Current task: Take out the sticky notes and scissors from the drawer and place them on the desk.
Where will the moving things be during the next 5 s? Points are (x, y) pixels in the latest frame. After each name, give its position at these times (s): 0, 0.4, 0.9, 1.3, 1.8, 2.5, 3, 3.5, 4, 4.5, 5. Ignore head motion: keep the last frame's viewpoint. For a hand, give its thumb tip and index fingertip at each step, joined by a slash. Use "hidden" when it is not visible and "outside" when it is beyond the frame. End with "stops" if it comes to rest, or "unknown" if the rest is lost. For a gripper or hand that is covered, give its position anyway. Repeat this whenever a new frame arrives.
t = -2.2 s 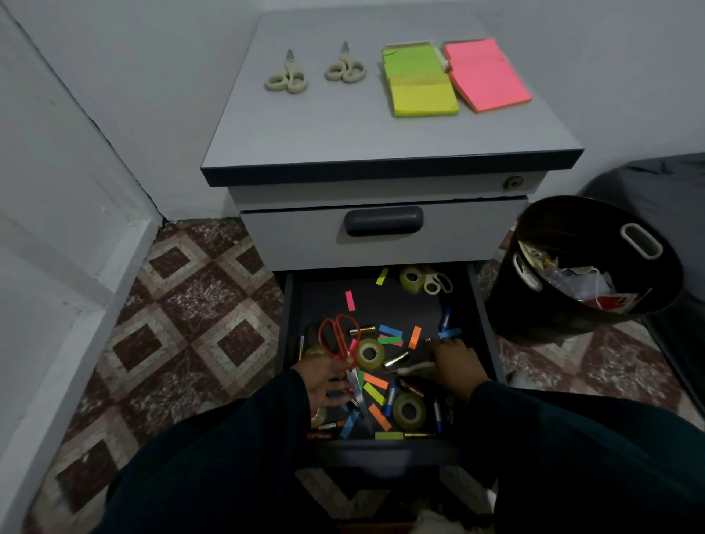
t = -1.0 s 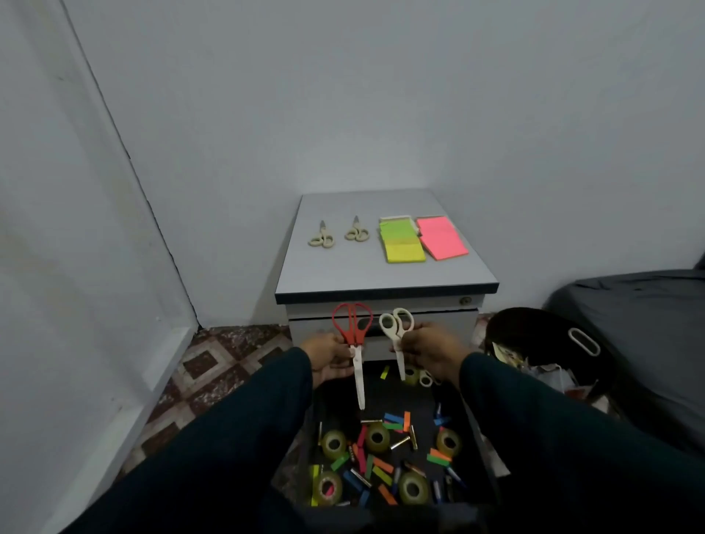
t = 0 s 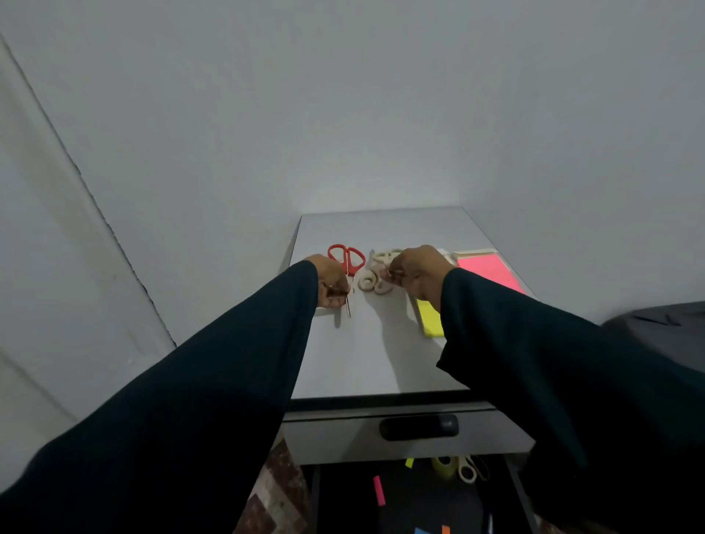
cream-handled scissors: (470, 468) (470, 468) (470, 468) (470, 468) (470, 468) (470, 468) (470, 468) (466, 473) (451, 528) outside outside
left hand: (342, 292)/(348, 282) (349, 281)/(351, 268) (365, 306)/(366, 292) (400, 419)/(400, 397) outside/(373, 531) outside outside outside outside outside outside/(370, 524)
right hand: (393, 273)/(391, 263) (387, 265)/(388, 261) (418, 285)/(415, 283) (457, 411)/(448, 401) outside (472, 529)/(469, 492) (468, 513)/(464, 475) (459, 525)/(458, 479) outside outside/(443, 515) outside/(448, 506)

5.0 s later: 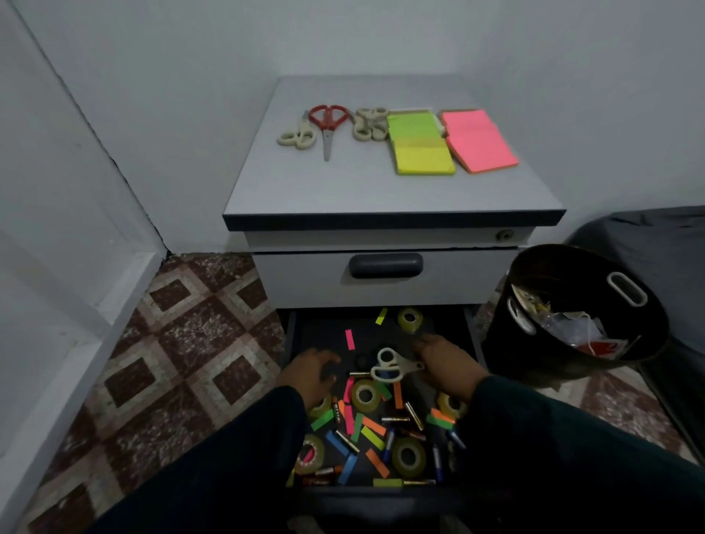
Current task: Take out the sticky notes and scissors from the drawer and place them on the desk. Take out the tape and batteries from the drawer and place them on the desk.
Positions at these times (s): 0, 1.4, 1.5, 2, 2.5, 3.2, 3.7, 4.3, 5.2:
cream-handled scissors: (400, 366) (352, 152) (345, 142) (336, 130) stops
yellowish tape roll: (308, 454) (308, 454) (308, 454) (308, 454) (308, 454) (308, 454) (308, 454) (308, 454) (321, 443)
left hand: (331, 373)/(338, 354) (298, 173)/(296, 160) (301, 166)/(297, 155) (303, 164)/(302, 153) (301, 168)/(301, 157) (324, 271)/(330, 250) (328, 401)/(331, 376) (314, 436)/(327, 411) (314, 452)/(325, 427)
right hand: (415, 365)/(407, 342) (377, 142)/(378, 145) (371, 131)/(372, 132) (359, 118)/(356, 117) (355, 127)/(357, 121) (411, 243)/(410, 234) (433, 385)/(429, 370) (426, 437)/(420, 424) (416, 453)/(412, 446)

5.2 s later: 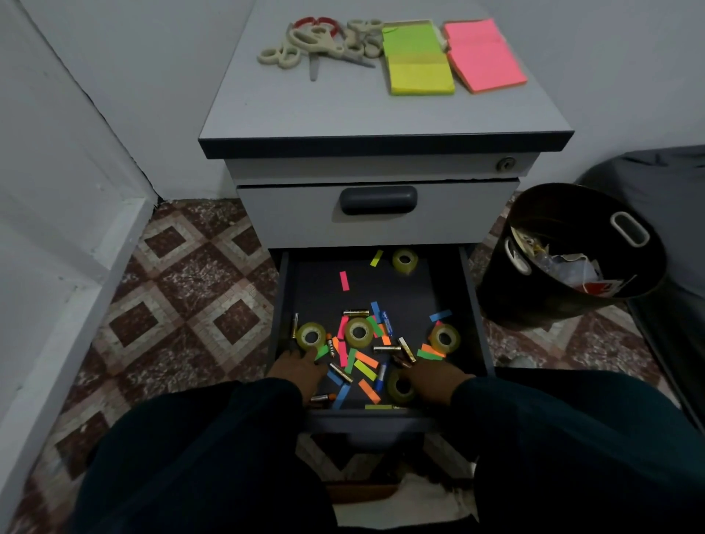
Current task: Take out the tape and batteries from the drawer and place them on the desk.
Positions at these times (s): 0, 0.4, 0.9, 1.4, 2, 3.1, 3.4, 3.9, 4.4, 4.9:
yellowish tape roll: (316, 374) (322, 369) (318, 352) (309, 301) (278, 189) (258, 94) (256, 83) (253, 71) stops
yellowish tape roll: (402, 385) (402, 378) (407, 372) (387, 310) (352, 187) (317, 87) (314, 78) (315, 68) stops
left hand: (310, 383)/(321, 362) (322, 382)/(334, 345) (324, 369)/(328, 331) (312, 321)/(316, 272) (287, 202)/(285, 147) (251, 102)/(252, 91) (249, 98)/(257, 74) (257, 92)/(256, 61) (258, 92)/(255, 60) (263, 108)/(266, 101)
right hand: (407, 383)/(403, 378) (410, 374)/(398, 362) (407, 370)/(401, 355) (390, 316)/(390, 297) (360, 193)/(361, 176) (341, 97)/(318, 84) (341, 91)/(317, 73) (333, 85)/(320, 74) (333, 85)/(319, 68) (376, 102)/(362, 88)

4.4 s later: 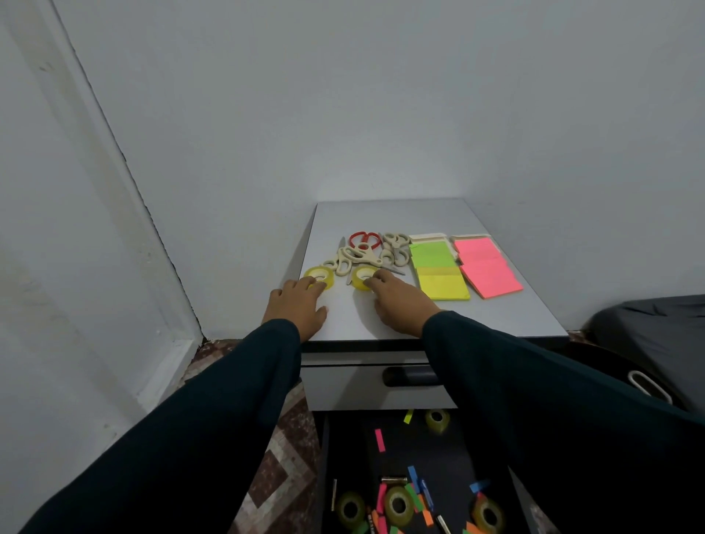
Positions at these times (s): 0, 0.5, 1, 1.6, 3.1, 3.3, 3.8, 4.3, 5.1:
yellowish tape roll: (350, 509) (350, 509) (350, 509) (350, 509) (367, 497) (363, 480) (343, 413) (319, 343) (318, 303)
yellowish tape roll: (488, 514) (488, 514) (488, 514) (488, 514) (470, 503) (458, 482) (410, 400) (377, 340) (351, 301)
left hand: (325, 300)/(323, 276) (337, 326)/(337, 317) (359, 423)/(354, 410) (362, 512)/(364, 479) (360, 509)/(371, 469) (364, 496)/(361, 443) (343, 435)/(343, 387) (321, 357)/(317, 314) (321, 308)/(303, 274)
right hand: (380, 296)/(368, 280) (417, 320)/(405, 306) (453, 398)/(446, 393) (475, 489)/(465, 474) (470, 512)/(455, 470) (462, 498)/(446, 448) (412, 422)/(393, 373) (382, 355)/(357, 319) (360, 306)/(353, 282)

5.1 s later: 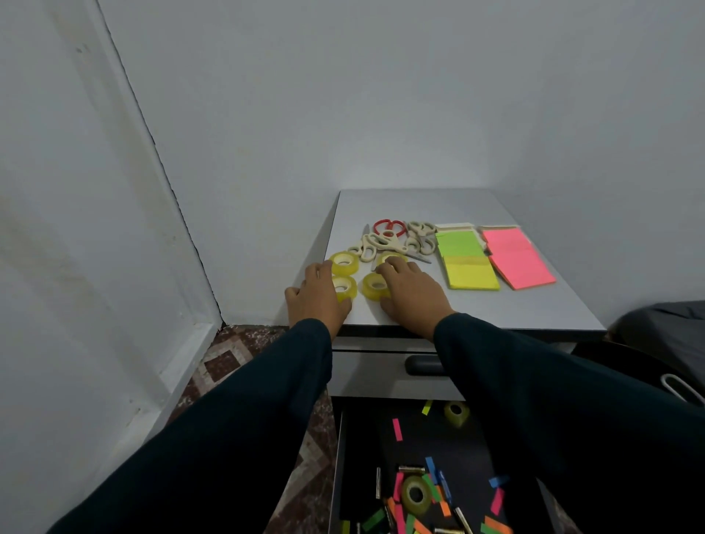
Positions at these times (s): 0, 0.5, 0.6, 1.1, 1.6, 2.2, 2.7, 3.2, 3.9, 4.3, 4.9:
yellowish tape roll: (415, 494) (415, 494) (415, 494) (415, 494) (415, 494) (415, 494) (416, 492) (416, 497) (400, 453) (374, 389) (342, 319)
yellowish tape roll: (456, 413) (456, 413) (456, 413) (456, 413) (456, 413) (456, 413) (458, 423) (469, 476) (454, 450) (429, 392) (397, 316)
left hand: (346, 292)/(329, 257) (354, 298)/(336, 259) (358, 306)/(338, 266) (388, 403)/(378, 365) outside/(388, 498) (390, 533)/(405, 503) (418, 495)/(424, 483) (410, 499)/(421, 486) (399, 472)/(398, 444) (375, 407)/(377, 360) (349, 330)/(341, 292)
right hand: (386, 292)/(379, 268) (394, 296)/(389, 269) (399, 304)/(394, 274) (467, 392)/(458, 368) (488, 487)/(472, 450) (467, 454)/(456, 419) (460, 452)/(459, 437) (467, 485)/(453, 444) (456, 462)/(440, 412) (431, 414)/(427, 365) (394, 332)/(399, 294)

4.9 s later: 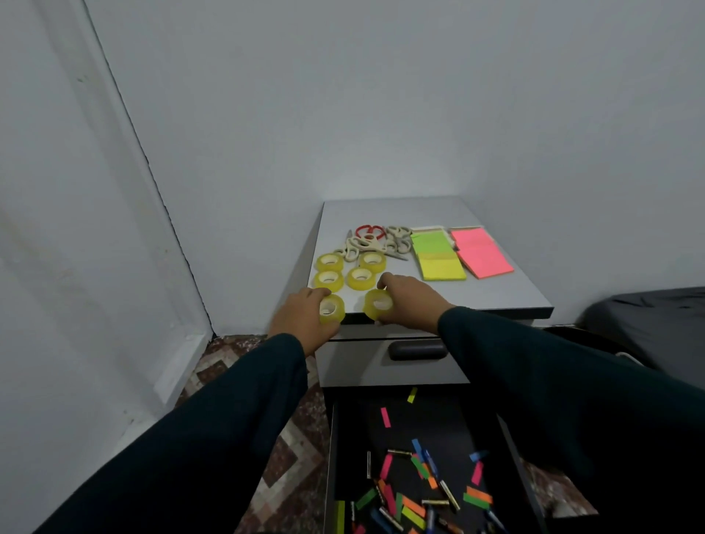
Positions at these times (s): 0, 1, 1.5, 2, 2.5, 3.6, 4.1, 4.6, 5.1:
yellowish tape roll: (378, 304) (365, 294) (362, 289) stops
black and gold battery: (434, 502) (434, 502) (434, 502) (434, 502) (434, 502) (434, 502) (436, 483) (441, 483) (433, 482)
left hand: (337, 318)/(329, 286) (352, 306)/(322, 273) (350, 307)/(318, 266) (384, 336)/(358, 284) (414, 478)/(389, 409) (397, 513)/(396, 506) (394, 497)/(399, 471) (393, 506)/(402, 469) (397, 463)/(404, 431)
right hand: (376, 317)/(380, 285) (359, 305)/(383, 251) (360, 301)/(381, 247) (400, 342)/(400, 290) (461, 455)/(452, 418) (431, 493)/(425, 471) (436, 495)/(441, 465) (454, 496)/(453, 464) (432, 479)/(430, 467)

